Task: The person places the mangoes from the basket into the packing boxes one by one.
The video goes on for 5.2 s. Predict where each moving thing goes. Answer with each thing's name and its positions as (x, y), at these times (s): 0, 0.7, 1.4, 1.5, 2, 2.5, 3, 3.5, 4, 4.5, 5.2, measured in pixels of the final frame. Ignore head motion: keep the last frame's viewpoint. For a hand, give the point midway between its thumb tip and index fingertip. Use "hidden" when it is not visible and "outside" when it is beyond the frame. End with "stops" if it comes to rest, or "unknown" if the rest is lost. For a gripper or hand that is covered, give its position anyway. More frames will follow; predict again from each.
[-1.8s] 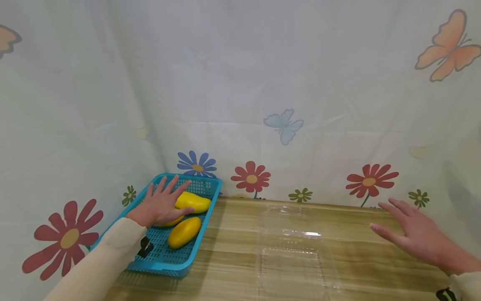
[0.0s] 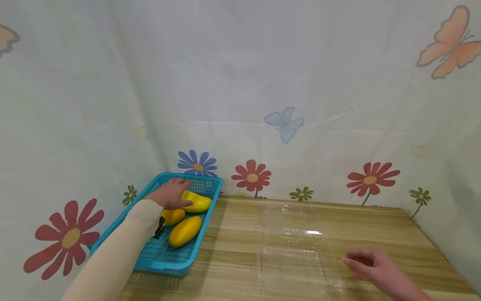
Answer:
right hand: (337, 254) (333, 271) (327, 270) (325, 269) stops

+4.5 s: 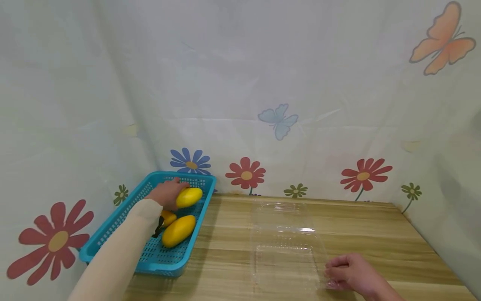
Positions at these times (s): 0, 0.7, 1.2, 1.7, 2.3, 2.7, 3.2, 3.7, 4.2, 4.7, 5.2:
large bright yellow mango: (185, 198) (185, 194) (191, 185) (211, 186) (231, 194) (250, 208) (267, 221) (286, 238) (293, 246) (289, 246) (289, 246)
left hand: (181, 197) (181, 193) (189, 183) (207, 185) (227, 194) (245, 207) (260, 221) (279, 238) (285, 248) stops

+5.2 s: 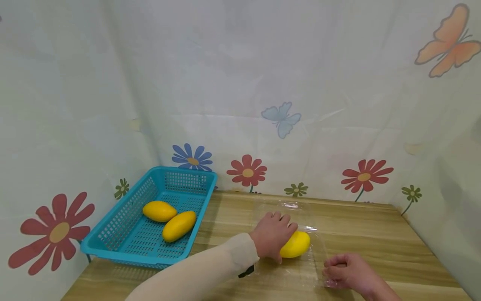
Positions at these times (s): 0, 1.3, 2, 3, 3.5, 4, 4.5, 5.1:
left hand: (282, 245) (283, 248) (271, 236) (233, 211) (199, 199) (185, 209) (182, 218) (183, 223)

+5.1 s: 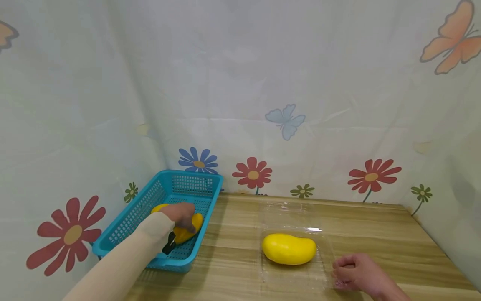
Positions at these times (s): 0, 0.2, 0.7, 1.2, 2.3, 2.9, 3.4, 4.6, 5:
medium orange-yellow mango: (187, 229) (187, 229) (186, 230) (187, 225) (197, 203) (221, 203) (247, 211) (287, 254) (288, 260)
left hand: (190, 224) (190, 225) (190, 226) (193, 222) (200, 203) (222, 204) (248, 212) (286, 254) (287, 260)

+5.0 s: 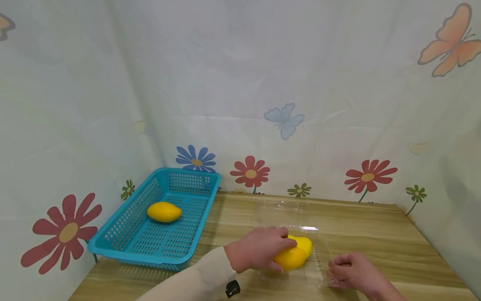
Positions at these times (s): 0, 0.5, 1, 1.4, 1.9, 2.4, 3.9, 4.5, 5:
medium orange-yellow mango: (285, 258) (285, 265) (285, 268) stops
left hand: (284, 259) (284, 265) (284, 267) (286, 266) (282, 267) (279, 266) (213, 205) (186, 201) (170, 207)

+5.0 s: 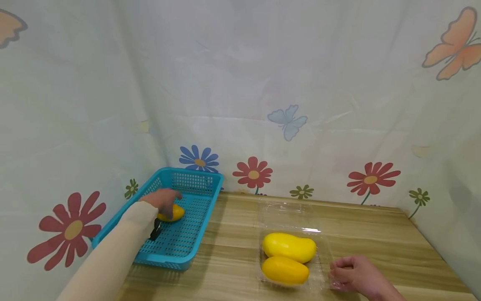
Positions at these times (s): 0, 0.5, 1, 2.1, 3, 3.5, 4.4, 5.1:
small orange-yellow mango: (168, 212) (169, 212) (170, 212) (209, 190) (255, 210) (266, 219) (291, 240) (311, 250)
left hand: (173, 207) (169, 212) (170, 213) (207, 192) (252, 210) (264, 218) (290, 238) (311, 247)

